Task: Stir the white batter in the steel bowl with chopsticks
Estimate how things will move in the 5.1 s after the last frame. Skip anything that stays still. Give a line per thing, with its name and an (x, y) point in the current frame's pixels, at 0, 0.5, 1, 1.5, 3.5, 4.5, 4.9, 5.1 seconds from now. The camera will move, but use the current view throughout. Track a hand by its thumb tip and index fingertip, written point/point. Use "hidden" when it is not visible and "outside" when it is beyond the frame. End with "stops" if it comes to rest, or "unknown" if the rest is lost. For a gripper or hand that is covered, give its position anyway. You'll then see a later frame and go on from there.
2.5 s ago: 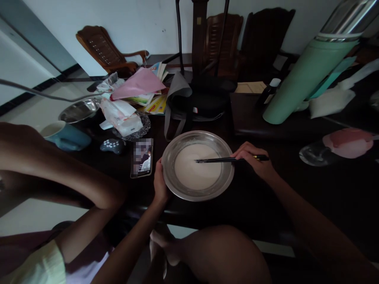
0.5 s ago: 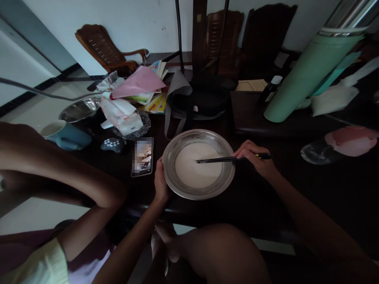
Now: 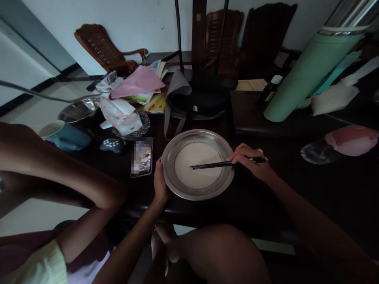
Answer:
pair of black chopsticks: (229, 163) (234, 159) (227, 162) (236, 161) (229, 165) (230, 165) (233, 159) (232, 164)

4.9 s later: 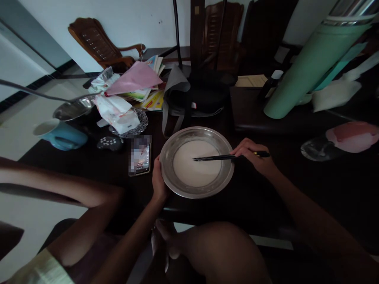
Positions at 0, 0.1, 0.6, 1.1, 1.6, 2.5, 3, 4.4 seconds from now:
pair of black chopsticks: (232, 156) (231, 162) (232, 156) (227, 162) (234, 158) (231, 157) (227, 163) (232, 161)
left hand: (157, 158)/(164, 154) (157, 158)/(164, 153) (157, 160)/(164, 155) (157, 160)/(164, 155) (157, 160)/(165, 155) (156, 159)/(165, 153) (157, 159)/(165, 154) (156, 155)/(157, 149)

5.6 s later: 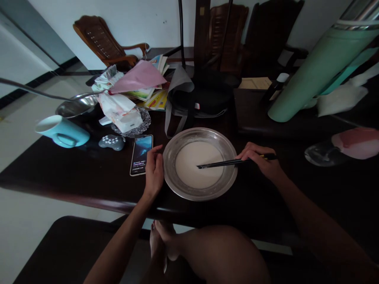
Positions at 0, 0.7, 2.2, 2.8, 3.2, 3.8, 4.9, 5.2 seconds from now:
left hand: (160, 154)/(162, 147) (161, 157)/(171, 155) stops

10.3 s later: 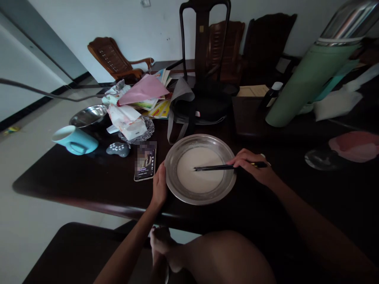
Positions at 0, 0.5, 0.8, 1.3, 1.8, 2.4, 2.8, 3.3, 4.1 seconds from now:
pair of black chopsticks: (231, 166) (239, 164) (238, 165) (231, 167) (236, 164) (233, 164) (238, 166) (232, 165) (236, 166)
right hand: (239, 160)/(236, 168) (244, 154)/(240, 165) (243, 156)/(239, 166) (238, 160)/(235, 168) (242, 156)/(239, 166) (240, 158)/(237, 166) (244, 156)/(240, 167) (239, 159)/(235, 167) (243, 156)/(239, 167)

